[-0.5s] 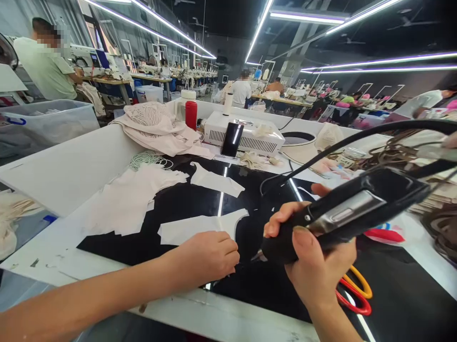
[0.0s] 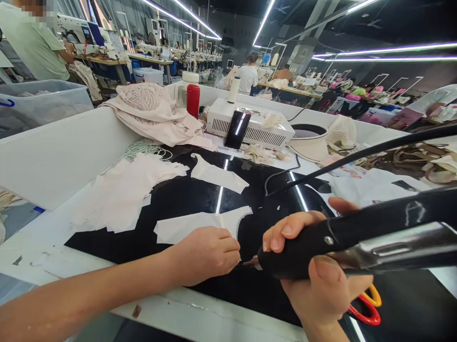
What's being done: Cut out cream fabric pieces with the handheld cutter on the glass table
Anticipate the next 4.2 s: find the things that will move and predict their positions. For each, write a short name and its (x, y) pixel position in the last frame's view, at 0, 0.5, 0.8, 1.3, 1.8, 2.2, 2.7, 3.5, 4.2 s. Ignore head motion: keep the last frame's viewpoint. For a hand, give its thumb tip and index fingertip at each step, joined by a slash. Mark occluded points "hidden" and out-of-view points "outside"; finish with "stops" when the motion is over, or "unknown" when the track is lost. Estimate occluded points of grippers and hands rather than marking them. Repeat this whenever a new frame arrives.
black handheld electric cutter: (368, 239) (357, 242) (355, 245) (353, 244) (352, 242) (352, 243) (356, 240) (356, 237) (352, 236)
left hand: (239, 257)/(227, 263) (241, 257)/(235, 262) (240, 254)/(236, 254) (238, 252)/(238, 258) (234, 251)/(237, 258) (234, 252)/(229, 259) (234, 254)/(228, 259) (236, 257)/(235, 263) (236, 258)/(235, 265)
right hand: (313, 249)/(335, 203) (308, 243)/(332, 204) (306, 247)/(333, 205) (307, 246)/(329, 209) (305, 243)/(329, 210) (306, 246)/(329, 210) (309, 241)/(332, 205) (310, 239)/(332, 208) (296, 232)/(324, 206)

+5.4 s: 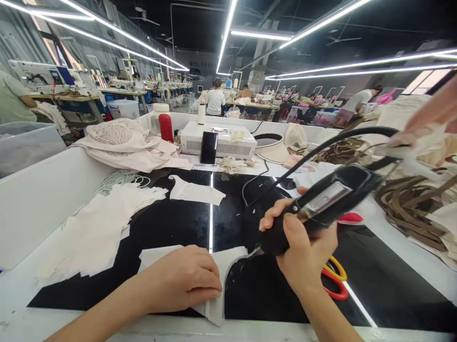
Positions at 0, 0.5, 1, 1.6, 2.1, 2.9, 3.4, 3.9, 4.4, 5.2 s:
black handheld electric cutter: (321, 207) (297, 197) (296, 196) (302, 195) (301, 196) (302, 202) (299, 202) (279, 195) (291, 197) (290, 205)
cream fabric piece with seam: (204, 276) (196, 285) (195, 285) (195, 286) (196, 286) (196, 283) (197, 286) stops
left hand: (221, 293)/(220, 298) (232, 253)/(238, 257) (233, 252)/(238, 251) (232, 253)/(240, 250) (232, 255)/(240, 251) (223, 243)/(232, 239) (222, 249)/(226, 252) (219, 252)/(227, 253) stops
right hand: (281, 209)/(298, 196) (264, 200)/(280, 200) (260, 203)/(278, 199) (265, 200)/(285, 200) (266, 201)/(283, 202) (263, 208)/(284, 200) (264, 206)/(284, 201) (246, 201)/(262, 200) (257, 200)/(273, 193) (255, 210)/(269, 198)

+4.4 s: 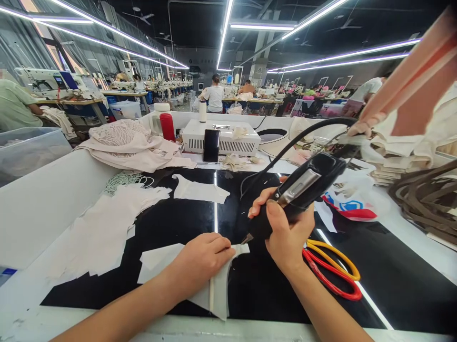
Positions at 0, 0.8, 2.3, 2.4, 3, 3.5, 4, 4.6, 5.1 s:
black handheld electric cutter: (298, 194) (297, 202) (319, 229) (319, 230) (327, 237) (305, 209) (294, 206) (276, 197) (277, 203)
cream fabric piece with seam: (204, 287) (203, 289) (198, 245) stops
left hand: (226, 253)/(232, 254) (225, 254)/(234, 255) (206, 265)/(225, 264) (205, 265)/(225, 263) (234, 313)/(233, 268) (238, 315)/(236, 268) (238, 314)/(236, 269) (238, 317)/(235, 271) (230, 297)/(228, 263)
right hand: (262, 198)/(279, 190) (260, 209)/(275, 196) (267, 233)/(289, 226) (266, 234)/(288, 227) (270, 245)/(292, 218) (264, 215)/(278, 199) (256, 214)/(272, 198) (241, 205)/(257, 197) (237, 212)/(258, 204)

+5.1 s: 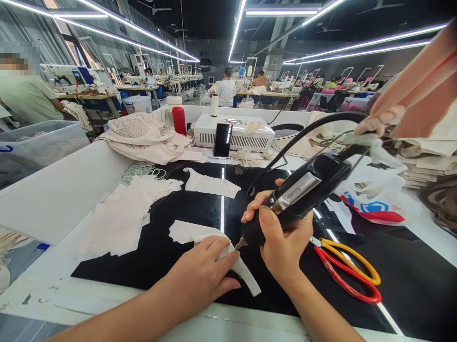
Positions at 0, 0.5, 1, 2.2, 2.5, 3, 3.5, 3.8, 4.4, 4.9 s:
black handheld electric cutter: (297, 197) (298, 193) (288, 193) (351, 226) (367, 238) (371, 240) (344, 231) (344, 232) (339, 233) (334, 237)
cream fabric piece with seam: (210, 236) (210, 237) (209, 237) (228, 256) (229, 261) (225, 245) (223, 244) (223, 245) (225, 241) (226, 242)
left hand: (239, 287)/(238, 255) (233, 296)/(236, 259) (234, 296)/(236, 259) (211, 270)/(211, 277) (207, 266)/(208, 282) (214, 271)/(233, 272) (217, 272)/(232, 274) (236, 285)/(241, 285) (229, 280)/(235, 275) (229, 280)/(237, 274)
right hand: (253, 204)/(275, 197) (254, 201)/(274, 192) (250, 200)/(269, 194) (298, 237)/(307, 217) (313, 257)/(319, 218) (307, 251)/(317, 216) (287, 238)/(300, 209) (284, 238)/(300, 209) (285, 243)/(302, 211) (285, 243)/(302, 213)

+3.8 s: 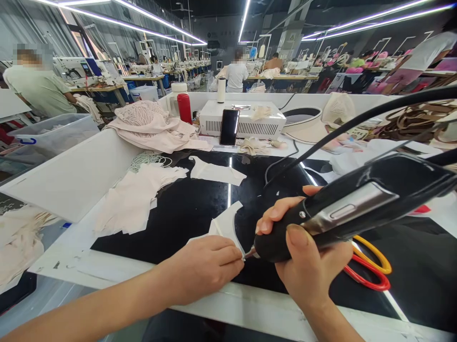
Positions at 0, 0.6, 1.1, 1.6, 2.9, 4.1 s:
black handheld electric cutter: (348, 211) (343, 212) (337, 216) (325, 198) (308, 185) (311, 184)
cream fabric piece with seam: (226, 229) (228, 226) (229, 227) (231, 226) (229, 230) (215, 263)
left hand: (237, 265)/(242, 265) (231, 260)/(237, 256) (230, 260)/(239, 256) (232, 262)/(240, 256) (227, 260)/(243, 255) (225, 251)/(234, 243)
right hand: (283, 218)/(304, 191) (284, 222)/(306, 192) (285, 222)/(305, 195) (281, 200)/(306, 181) (264, 192)/(289, 174) (265, 187)/(285, 179)

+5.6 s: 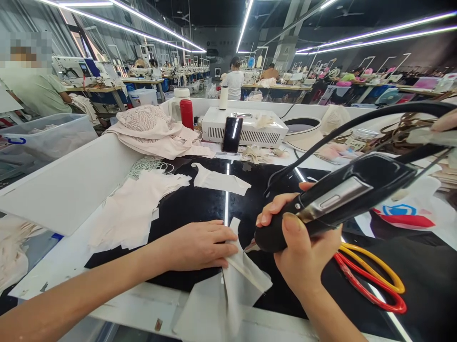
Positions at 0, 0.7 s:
black handheld electric cutter: (333, 200) (322, 194)
right hand: (279, 208)/(299, 191) (272, 199)/(294, 181)

